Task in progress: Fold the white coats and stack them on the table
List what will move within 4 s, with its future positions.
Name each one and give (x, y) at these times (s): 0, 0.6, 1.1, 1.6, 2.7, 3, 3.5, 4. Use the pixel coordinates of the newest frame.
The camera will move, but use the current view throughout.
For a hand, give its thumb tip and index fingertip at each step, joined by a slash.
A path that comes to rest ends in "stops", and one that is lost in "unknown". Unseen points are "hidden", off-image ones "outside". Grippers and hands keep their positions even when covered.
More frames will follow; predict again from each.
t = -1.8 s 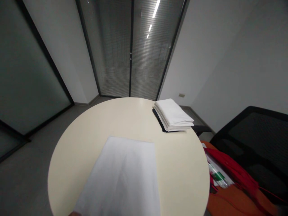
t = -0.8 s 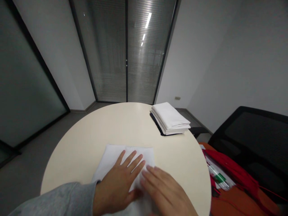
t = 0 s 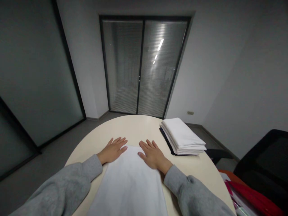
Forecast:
white coat: (130, 180) (130, 172) (131, 172) (131, 172) (135, 180) stops
left hand: (126, 147)/(127, 142) (121, 141)/(121, 137) (122, 144)/(124, 136) (122, 145)/(122, 137) unknown
right hand: (139, 153)/(139, 143) (146, 143)/(147, 145) (147, 143)/(148, 144) (146, 143)/(148, 144) (146, 144)/(147, 144) (146, 144)/(147, 142) (135, 160)/(136, 146) (140, 152)/(142, 143)

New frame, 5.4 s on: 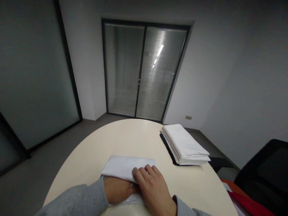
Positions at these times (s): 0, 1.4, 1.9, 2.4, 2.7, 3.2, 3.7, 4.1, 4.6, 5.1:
white coat: (130, 174) (136, 179) (134, 184) (132, 185) (126, 187) (124, 189) (124, 193) (135, 203) (138, 202) (139, 204)
right hand: (136, 180)/(135, 174) (132, 192)/(131, 190) unknown

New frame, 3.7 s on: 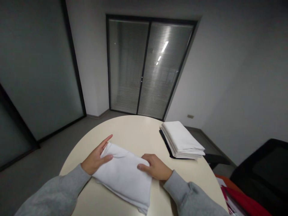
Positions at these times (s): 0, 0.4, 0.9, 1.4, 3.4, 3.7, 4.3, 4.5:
white coat: (124, 175) (133, 182) (136, 182) (137, 184) (166, 135) (149, 132) (115, 127) (114, 127)
stack of folded white coats: (181, 140) (181, 140) (181, 140) (181, 140) (167, 146) (154, 144) (118, 138) (118, 139)
left hand: (113, 154)/(112, 136) (122, 161)/(120, 140) (123, 162)/(125, 147) (123, 166)/(124, 149) (123, 154)/(125, 146) (110, 123)/(113, 122) (94, 131)/(102, 131) (93, 131)/(101, 131)
right hand: (138, 167)/(141, 168) (137, 185)/(135, 173) (140, 179)/(135, 171) (137, 178)/(132, 169) (167, 132)/(166, 134) unknown

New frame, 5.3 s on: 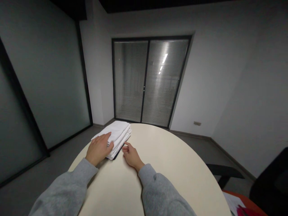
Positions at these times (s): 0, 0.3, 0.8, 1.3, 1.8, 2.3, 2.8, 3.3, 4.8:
white coat: (114, 134) (113, 133) (122, 131) (151, 161) (148, 170) (149, 167) (148, 168) (148, 168) (144, 178)
left hand: (112, 143)/(112, 134) (108, 147)/(113, 137) (112, 119)/(115, 118) (142, 161)/(144, 149) (137, 146)/(140, 142) (142, 157)/(146, 152) (135, 162)/(138, 147) (130, 165)/(137, 164) (139, 166)/(144, 164)
right hand: (124, 153)/(123, 143) (124, 155)/(123, 145) (144, 136)/(142, 132) (164, 155)/(165, 153) (162, 156)/(164, 166) (164, 166)/(161, 151) (163, 164)/(162, 158) (159, 174)/(160, 163) (157, 184)/(154, 171)

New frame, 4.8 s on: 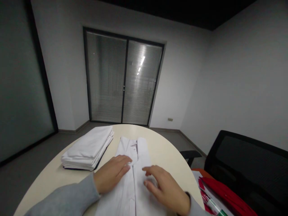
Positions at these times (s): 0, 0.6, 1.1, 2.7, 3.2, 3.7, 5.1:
white coat: (134, 179) (138, 162) (140, 162) (138, 167) (143, 178) (146, 178) (140, 185)
left hand: (128, 168)/(132, 165) (134, 153)/(136, 149) (124, 141)/(132, 140) (137, 203)/(135, 213) unknown
right hand: (147, 180)/(143, 169) (145, 144)/(144, 143) unknown

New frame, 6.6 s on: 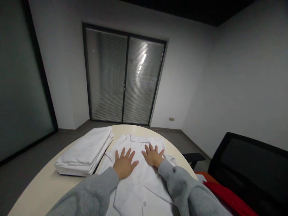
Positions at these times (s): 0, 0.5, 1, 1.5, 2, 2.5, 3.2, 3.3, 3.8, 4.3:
white coat: (140, 186) (140, 186) (140, 186) (133, 155) (131, 157) (131, 157) (140, 153) (142, 153) (148, 149) (144, 150)
left hand: (137, 160)/(135, 151) (136, 149)/(135, 144) (136, 148)/(135, 144) (137, 147)/(135, 143) (136, 148)/(135, 143) (136, 147)/(135, 142) (135, 149)/(136, 144) (136, 149)/(136, 143) (147, 132)/(146, 130) (138, 129)/(138, 125)
right hand: (143, 150)/(145, 145) (142, 143)/(145, 139) (142, 141)/(142, 138) (131, 129)/(132, 125) (131, 132)/(131, 129) (128, 130)/(132, 128) (147, 131)/(147, 128) (147, 131)/(148, 129) (149, 132)/(150, 128) (150, 132)/(150, 129)

